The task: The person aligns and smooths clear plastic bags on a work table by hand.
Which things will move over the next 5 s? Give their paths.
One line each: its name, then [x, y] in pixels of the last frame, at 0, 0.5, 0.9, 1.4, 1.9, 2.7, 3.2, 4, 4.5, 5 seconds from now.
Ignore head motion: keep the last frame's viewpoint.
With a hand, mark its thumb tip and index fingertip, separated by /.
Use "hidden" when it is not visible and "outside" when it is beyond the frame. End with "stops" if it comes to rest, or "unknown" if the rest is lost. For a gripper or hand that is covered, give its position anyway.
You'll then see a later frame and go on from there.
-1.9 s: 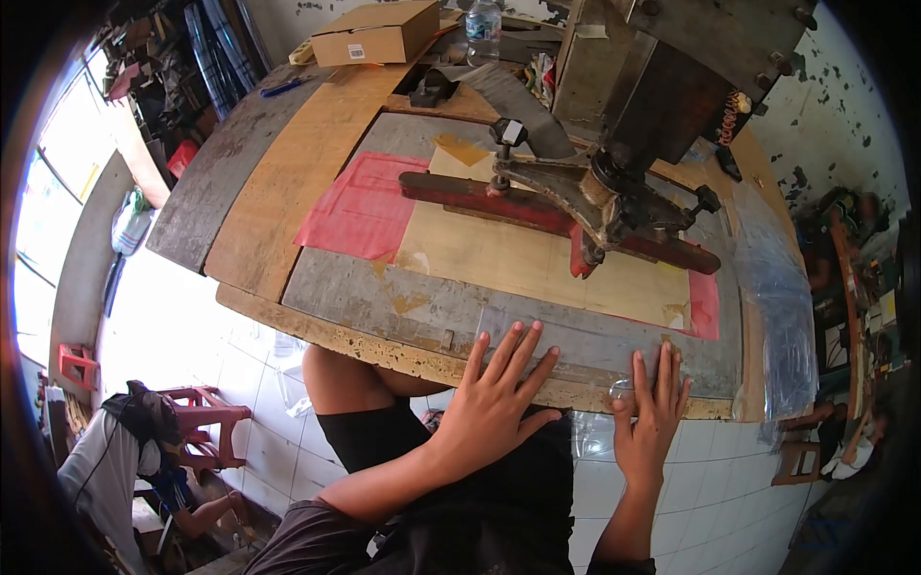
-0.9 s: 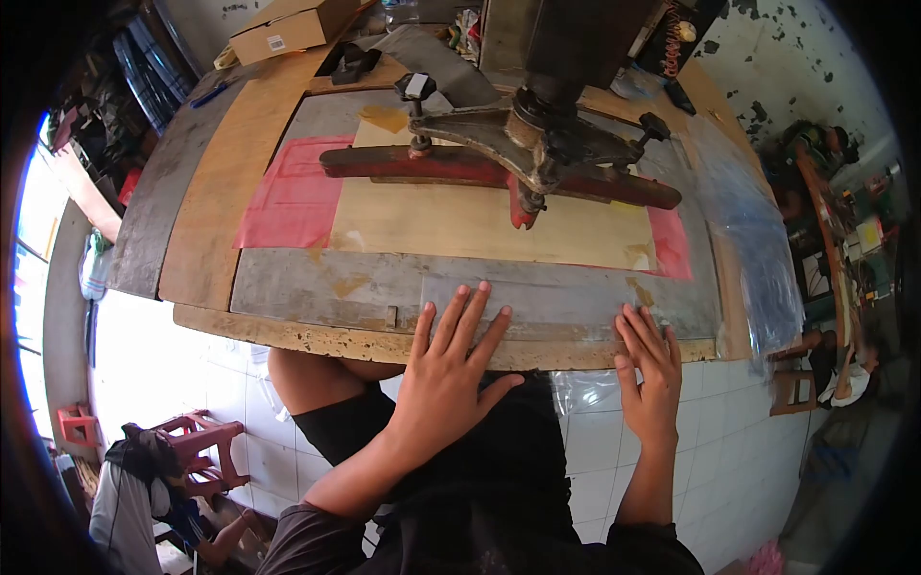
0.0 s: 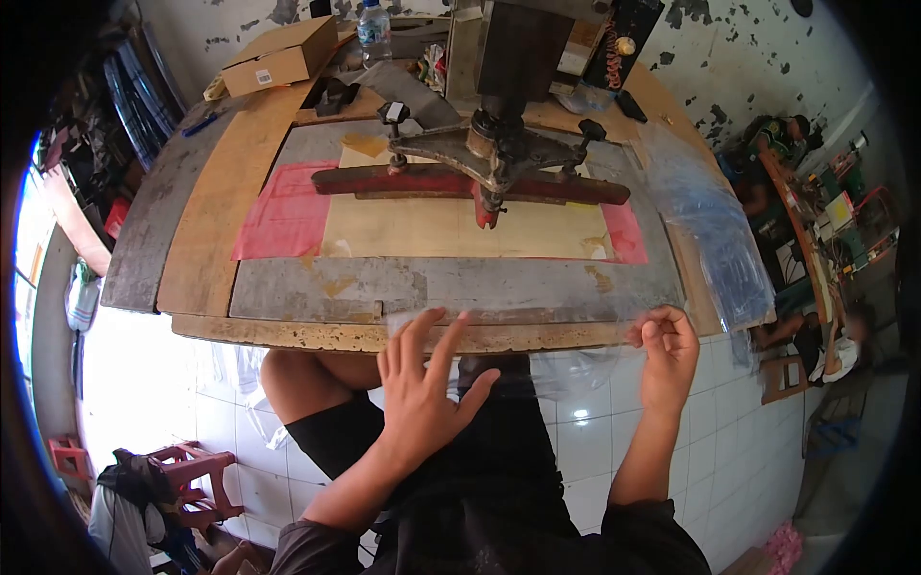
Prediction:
clear plastic bag: [530, 349] [524, 397] [507, 394] [612, 428] [637, 374] [576, 402] [505, 403] [491, 395] [505, 398] [509, 398]
left hand: [489, 375]/[468, 316] [514, 398]/[501, 364] [488, 370]/[482, 357] [536, 419]/[540, 359] [524, 384]/[543, 358] [468, 400]/[500, 401] [440, 373]/[464, 398] [521, 394]/[524, 385] [496, 392]/[515, 351] [500, 392]/[509, 361]
right hand: [642, 323]/[647, 316] [579, 367]/[586, 361] [619, 376]/[609, 359] [750, 378]/[752, 358] [754, 292]/[755, 271] [703, 334]/[707, 317] [591, 375]/[614, 322] [514, 406]/[527, 358] [547, 374]/[552, 355] [554, 371]/[557, 359]

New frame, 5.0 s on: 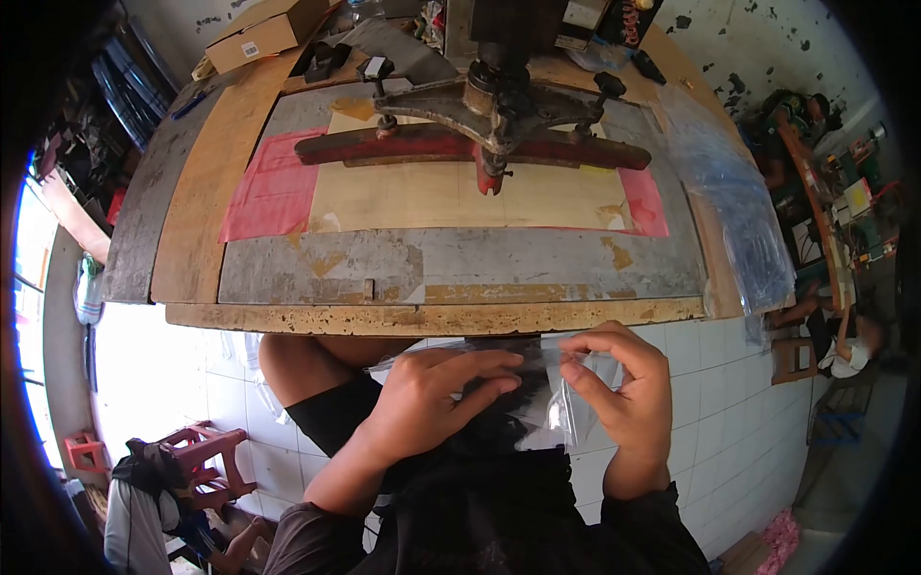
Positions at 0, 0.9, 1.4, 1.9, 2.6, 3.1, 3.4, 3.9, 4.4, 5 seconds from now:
clear plastic bag: [511, 394] [527, 392] [495, 333] [491, 309] [460, 330] [446, 382] [432, 393] [471, 372] [476, 369] [473, 359]
left hand: [502, 386]/[512, 351] [417, 348]/[394, 320] [398, 274]/[389, 234] [391, 274]/[383, 245] [384, 262]/[378, 232] [387, 268]/[380, 230] [399, 279]/[388, 220] [415, 281]/[413, 239] [413, 277]/[419, 247] [379, 260]/[378, 231]
right hand: [563, 365]/[567, 352] [688, 334]/[680, 330] [606, 269]/[604, 255] [633, 274]/[624, 264] [497, 352]/[487, 310] [562, 414]/[555, 343] [520, 330]/[518, 298] [556, 307]/[552, 290] [559, 307]/[556, 289] [591, 321]/[587, 276]

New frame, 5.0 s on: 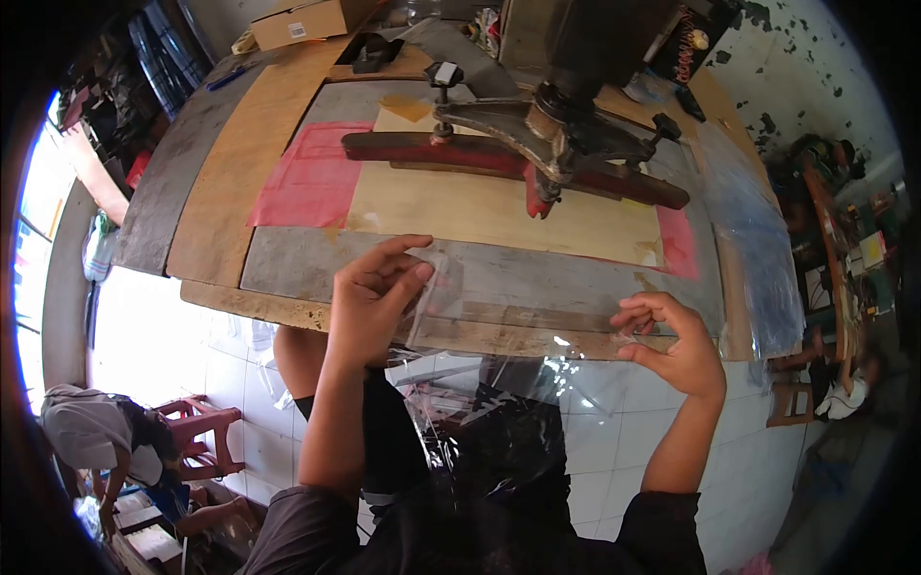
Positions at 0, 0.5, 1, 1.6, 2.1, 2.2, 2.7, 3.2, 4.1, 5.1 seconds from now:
clear plastic bag: [507, 381] [509, 386] [520, 386] [524, 385] [524, 381] [525, 381] [532, 378] [533, 355] [531, 338] [523, 343]
left hand: [423, 272]/[425, 242] [424, 268]/[423, 238] [421, 272]/[419, 245] [419, 271]/[415, 244] [420, 272]/[419, 246] [421, 272]/[420, 246] [422, 272]/[419, 245] [431, 261]/[427, 229] [431, 234]/[448, 209] [451, 273]/[439, 223]
right hand: [620, 355]/[623, 312] [632, 359]/[631, 346] [647, 335]/[648, 331] [652, 323]/[656, 323] [653, 315]/[660, 312] [657, 314]/[666, 309] [665, 311]/[674, 296] [654, 272]/[663, 259] [623, 237]/[623, 228] [632, 261]/[631, 241]

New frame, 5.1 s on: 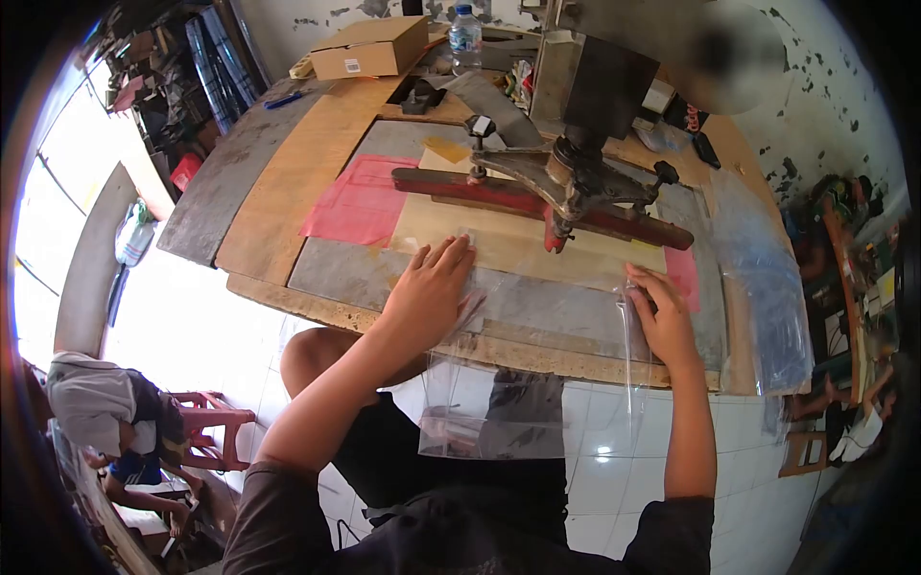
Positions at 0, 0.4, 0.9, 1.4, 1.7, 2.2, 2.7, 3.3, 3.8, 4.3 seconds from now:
clear plastic bag: [532, 359] [534, 357] [532, 355] [529, 350] [523, 346] [527, 337] [535, 318] [536, 317] [543, 313] [543, 313]
left hand: [475, 293]/[469, 250] [478, 293]/[467, 252] [476, 291]/[467, 249] [476, 292]/[467, 250] [476, 293]/[467, 249] [479, 285]/[469, 243] [478, 265]/[474, 225] stops
right hand: [635, 293]/[634, 275] [635, 292]/[633, 272] [635, 290]/[632, 270] [635, 291]/[631, 274] [635, 291]/[630, 273] [635, 285]/[628, 266] [632, 264]/[627, 248] stops

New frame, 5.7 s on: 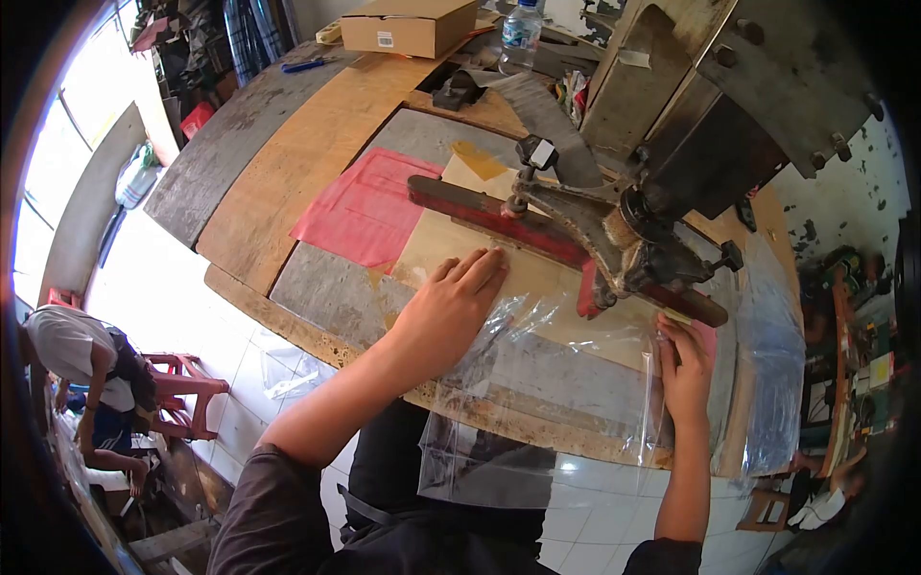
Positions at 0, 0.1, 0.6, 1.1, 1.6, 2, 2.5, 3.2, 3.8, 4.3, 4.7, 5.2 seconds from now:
clear plastic bag: [550, 385] [551, 386] [552, 384] [554, 387] [551, 410] [550, 404] [551, 414] [551, 412] [550, 412] [542, 422] [546, 413] [549, 412]
left hand: [500, 314]/[503, 268] [501, 314]/[502, 267] [499, 313]/[504, 267] [498, 318]/[498, 277] [467, 369]/[468, 329] [464, 387]/[464, 343] [470, 395]/[470, 348] [464, 394]/[465, 355] stops
right hand: [666, 342]/[665, 325] [668, 343]/[666, 323] [667, 341]/[666, 322] [667, 346]/[668, 328] [679, 406]/[688, 386] [693, 417]/[692, 409] [700, 423]/[697, 415] stops

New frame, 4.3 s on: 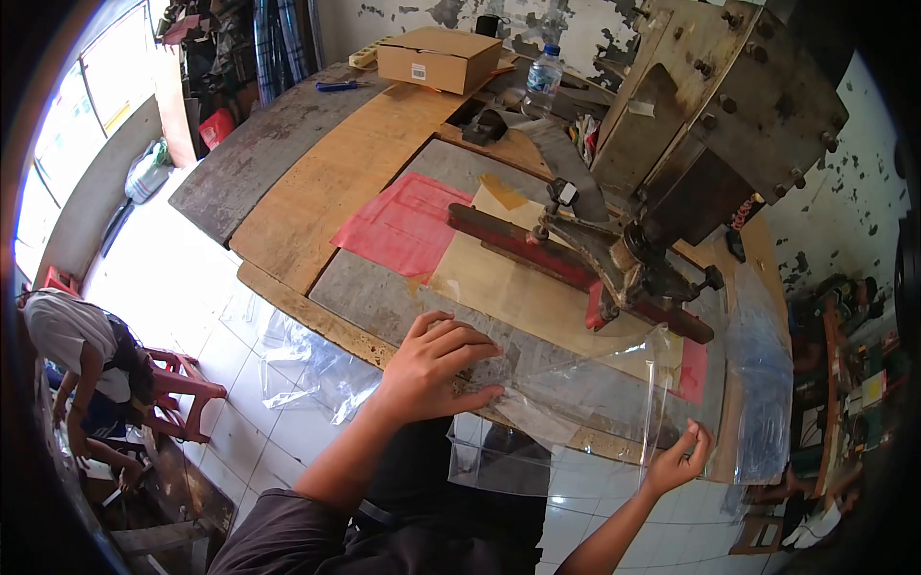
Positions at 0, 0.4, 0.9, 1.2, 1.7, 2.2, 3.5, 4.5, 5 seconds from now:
clear plastic bag: [561, 410] [560, 410] [562, 409] [561, 409] [558, 411] [560, 411] [560, 414] [551, 432] [553, 422]
left hand: [494, 387]/[498, 352] [494, 386]/[498, 352] [494, 386]/[497, 352] [494, 387]/[497, 353] [494, 388]/[497, 355] [495, 387]/[495, 356] [491, 391]/[491, 353] [489, 405]/[492, 366] [471, 417]/[466, 400]

